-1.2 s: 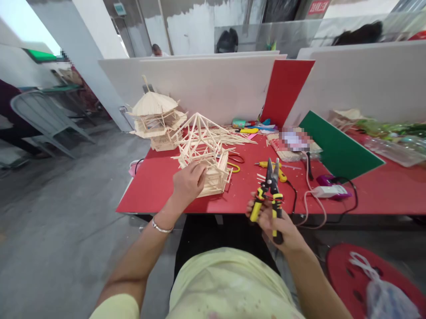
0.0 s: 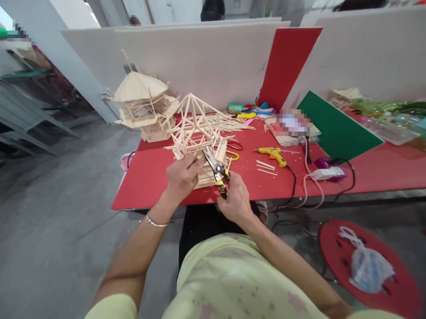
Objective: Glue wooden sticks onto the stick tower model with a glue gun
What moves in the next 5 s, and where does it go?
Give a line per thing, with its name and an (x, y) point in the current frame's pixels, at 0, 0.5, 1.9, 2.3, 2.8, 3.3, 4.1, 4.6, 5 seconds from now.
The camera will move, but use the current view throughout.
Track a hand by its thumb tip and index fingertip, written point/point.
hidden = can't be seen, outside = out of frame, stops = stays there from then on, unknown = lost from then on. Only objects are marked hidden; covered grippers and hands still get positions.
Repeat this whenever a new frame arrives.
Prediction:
yellow hot glue gun: (274, 154) (274, 154) (274, 154) (274, 154) (274, 154) (284, 149) (232, 164) (230, 165) (228, 167)
yellow and black cutting pliers: (220, 172) (217, 175) (250, 183) (243, 182) stops
short wooden stick: (200, 157) (198, 158) hidden hidden hidden (179, 169) (199, 174) stops
left hand: (198, 165)/(204, 159) (194, 167)/(204, 163) (196, 163)/(202, 162) (193, 167)/(201, 159) (189, 170)/(202, 158) (180, 174)/(177, 167) (200, 187)/(197, 173) stops
right hand: (222, 195)/(226, 173) (221, 195)/(225, 171) (248, 194)/(261, 177) (242, 192)/(250, 176) (277, 164)/(282, 158) (284, 160)/(284, 156) (235, 174)/(243, 170) (236, 176)/(242, 168) (236, 176)/(240, 167)

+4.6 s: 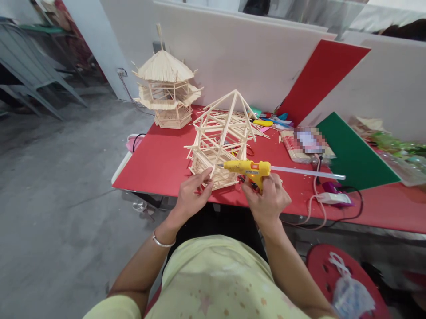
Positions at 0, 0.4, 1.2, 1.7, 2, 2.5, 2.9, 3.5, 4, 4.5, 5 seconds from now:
yellow hot glue gun: (252, 169) (250, 171) (267, 171) (271, 171) (266, 172) (245, 179) (273, 173) (273, 167) (274, 168) (275, 170) (303, 173)
left hand: (211, 185)/(211, 168) (211, 186)/(211, 169) (210, 186)/(210, 169) (210, 186)/(210, 168) (210, 186)/(210, 169) (209, 187)/(210, 169) (209, 187)/(209, 170) (209, 187)/(209, 170) (208, 187)/(208, 169) (208, 187)/(208, 171) (214, 193)/(208, 197)
right hand: (250, 181)/(259, 175) (251, 181)/(258, 173) (267, 182)/(273, 178) (273, 183)/(278, 178) (267, 184)/(274, 178) (246, 186)/(254, 178) (265, 182)/(277, 175) (275, 181)/(279, 172) (276, 181)/(280, 173) (274, 181)/(280, 175) (278, 185)/(287, 187)

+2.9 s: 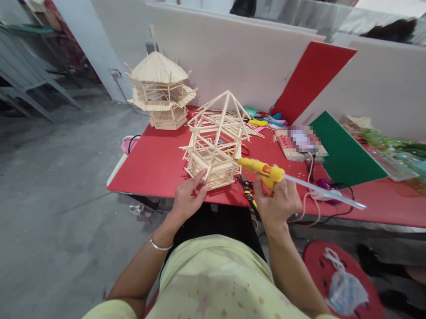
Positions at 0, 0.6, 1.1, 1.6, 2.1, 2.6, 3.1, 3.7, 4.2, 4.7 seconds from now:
yellow hot glue gun: (265, 171) (266, 166) (267, 166) (267, 168) (286, 171) (296, 173) (279, 160) stops
open-frame wooden stick tower: (216, 144) (216, 144) (216, 144) (216, 144) (216, 146) (211, 147) (203, 145) (210, 148) stops
short wooden stick: (208, 172) (208, 171) (208, 172) (208, 171) (206, 172) (201, 171) (196, 174) hidden hidden hidden
short wooden stick: hidden hidden hidden hidden hidden hidden hidden (266, 170) (245, 168) (212, 166)
left hand: (205, 188)/(204, 170) (204, 187)/(204, 170) (204, 187)/(203, 170) (204, 187)/(203, 171) (210, 193)/(204, 198) (189, 162)/(187, 156) (186, 160)/(185, 154) (192, 181)/(187, 175) (219, 192)/(224, 182) (200, 172)/(207, 163)
right hand: (259, 181)/(271, 174) (268, 179)/(273, 170) (269, 180)/(273, 171) (267, 179)/(273, 173) (272, 183)/(281, 185) (295, 184)/(296, 180) (280, 167)/(283, 164) (268, 175)/(271, 170) (257, 179)/(249, 173) (224, 170)/(218, 167)

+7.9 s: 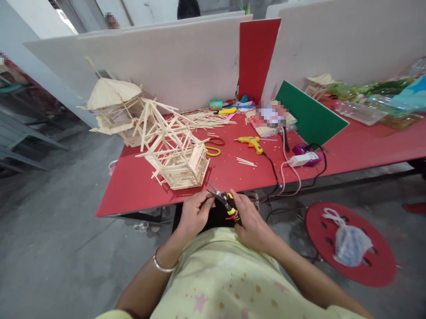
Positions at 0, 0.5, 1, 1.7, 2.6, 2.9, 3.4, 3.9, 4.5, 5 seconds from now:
yellow hot glue gun: (252, 143) (252, 143) (252, 143) (252, 143) (252, 143) (252, 143) (252, 143) (252, 143) (252, 143) (273, 138)
yellow and black cutting pliers: (228, 203) (229, 205) (226, 177) (199, 186) stops
short wooden stick: (211, 198) (206, 199) (167, 178) (177, 167) (176, 164) (179, 164) (174, 165) (164, 169) (147, 175) (136, 177)
left hand: (213, 198)/(216, 204) (205, 199)/(210, 203) (171, 177)/(173, 175) (176, 183)/(173, 168) (169, 175)/(174, 164) (168, 176)/(174, 163) (167, 174)/(174, 167) (169, 172)/(171, 164) (154, 177)/(152, 174) (142, 175)/(143, 175)
right hand: (241, 222)/(232, 191) (236, 218)/(229, 197) (220, 180)/(219, 171) (184, 171)/(180, 169) (188, 168)/(183, 159) (193, 172)/(190, 164) (206, 178)/(202, 171) (255, 161)/(256, 155) (251, 158)/(257, 153) (255, 149)/(259, 144)

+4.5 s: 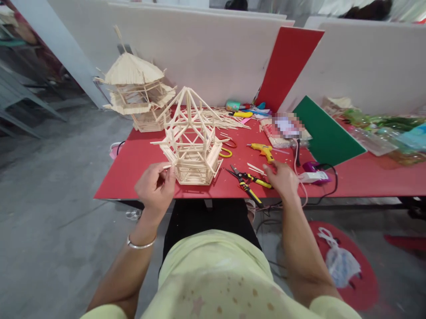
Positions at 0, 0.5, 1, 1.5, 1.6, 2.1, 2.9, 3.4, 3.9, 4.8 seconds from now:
yellow hot glue gun: (264, 151) (291, 152) (208, 161) (202, 164) (202, 165) (201, 162) (203, 147) (203, 130) (205, 129) (211, 132)
short wooden stick: (166, 167) (155, 167) (157, 167) (161, 170) (161, 170) (161, 169) (164, 162) (176, 144) stops
left hand: (173, 170)/(171, 167) (162, 166)/(161, 165) (161, 167)/(163, 167) (164, 170)/(166, 169) (164, 170)/(166, 168) (165, 170)/(166, 169) (169, 164)/(169, 162) (179, 145)/(179, 143) (181, 143)/(180, 141) (183, 145)/(182, 142)
right hand: (265, 167)/(271, 163) (276, 160)/(279, 154) (209, 174)/(212, 167) (205, 176)/(207, 166) (205, 177)/(206, 166) (206, 174)/(208, 167) (208, 156)/(208, 154) (210, 137)/(210, 129) (211, 136)/(211, 131) (215, 139)/(214, 132)

